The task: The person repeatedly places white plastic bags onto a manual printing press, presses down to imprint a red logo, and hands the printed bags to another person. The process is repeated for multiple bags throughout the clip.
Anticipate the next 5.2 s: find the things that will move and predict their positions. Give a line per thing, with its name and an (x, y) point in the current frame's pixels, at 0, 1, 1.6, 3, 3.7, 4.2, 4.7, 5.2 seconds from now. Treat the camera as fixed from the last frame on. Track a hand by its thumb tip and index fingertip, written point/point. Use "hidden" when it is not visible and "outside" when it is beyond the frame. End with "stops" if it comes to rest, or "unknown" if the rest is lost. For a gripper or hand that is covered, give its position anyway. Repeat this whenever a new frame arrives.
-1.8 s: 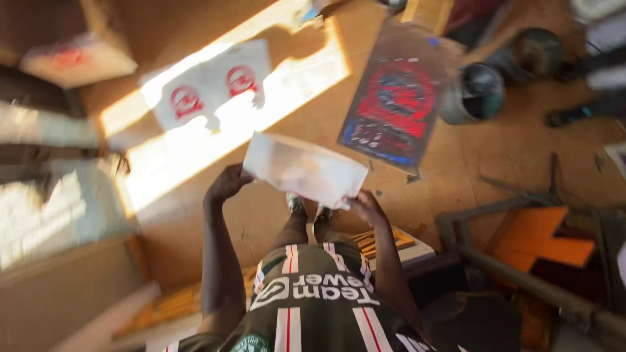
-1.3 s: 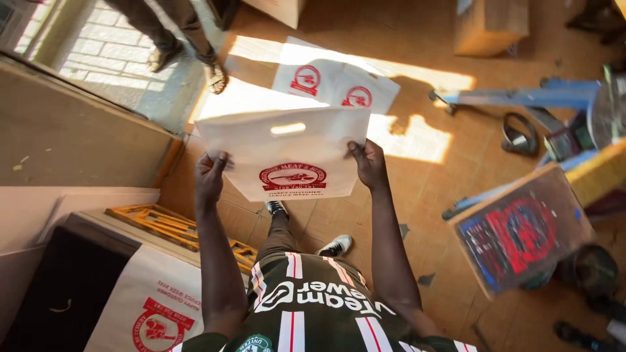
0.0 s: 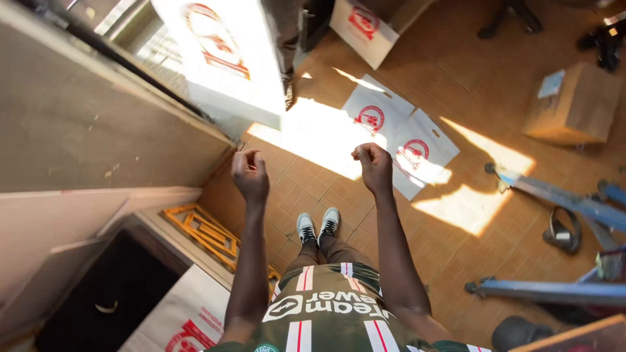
wooden press platen with red and blue stains: (577, 340) (577, 340) (577, 340) outside outside outside (600, 305) (600, 305)
left hand: (257, 153)/(259, 153) (524, 337)/(530, 340) outside outside/(535, 350) outside outside outside outside
right hand: (359, 147)/(354, 155) outside outside outside outside outside outside outside

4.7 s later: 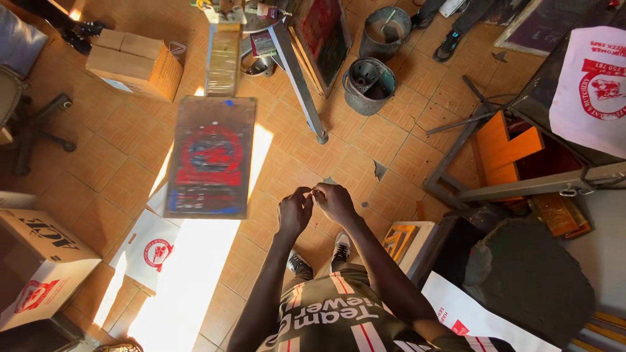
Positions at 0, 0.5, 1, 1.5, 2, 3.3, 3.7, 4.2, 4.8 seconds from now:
white bag with red logo: hidden (460, 35) (460, 35) (314, 148) (298, 168) (320, 221) (291, 262) outside outside
left hand: (311, 197)/(311, 192) (322, 193)/(324, 188) (322, 188)/(330, 180) (270, 188)/(267, 190) (258, 205)/(257, 204) (279, 207)/(274, 207) (253, 277)/(248, 273) outside outside
right hand: (311, 194)/(311, 193) (328, 195)/(326, 195) (367, 170)/(361, 169) (371, 159)/(369, 152) (360, 193)/(359, 192) (351, 201)/(351, 198) (344, 265)/(338, 248) (186, 315)/(182, 314) outside

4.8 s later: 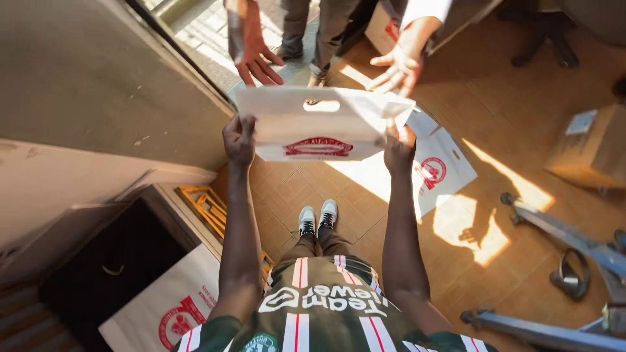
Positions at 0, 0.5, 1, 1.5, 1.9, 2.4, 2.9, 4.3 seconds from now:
white bag with red logo: (321, 125) (303, 81) outside hidden hidden hidden hidden hidden
left hand: (251, 116)/(254, 124) (231, 97)/(233, 102) (334, 139)/(333, 141) (461, 262)/(460, 263) outside outside outside outside
right hand: (391, 121)/(385, 133) (376, 91)/(371, 102) (397, 153)/(396, 151) (492, 284)/(492, 281) outside outside outside outside

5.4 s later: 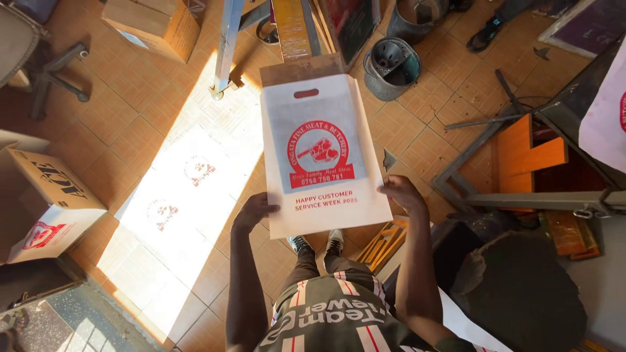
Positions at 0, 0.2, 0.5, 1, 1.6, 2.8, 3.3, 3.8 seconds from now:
white bag with red logo: (323, 156) (324, 155) (322, 174) (322, 184) (325, 201) outside outside outside
left hand: (283, 207)/(281, 196) (277, 177)/(272, 173) (280, 197)/(278, 191) (283, 179)/(280, 175) (285, 187)/(281, 181) outside outside outside
right hand: (379, 190)/(382, 190) (374, 165)/(375, 165) (374, 183)/(374, 182) (364, 173)/(368, 165) (371, 180)/(374, 177) (145, 278)/(145, 275) outside outside

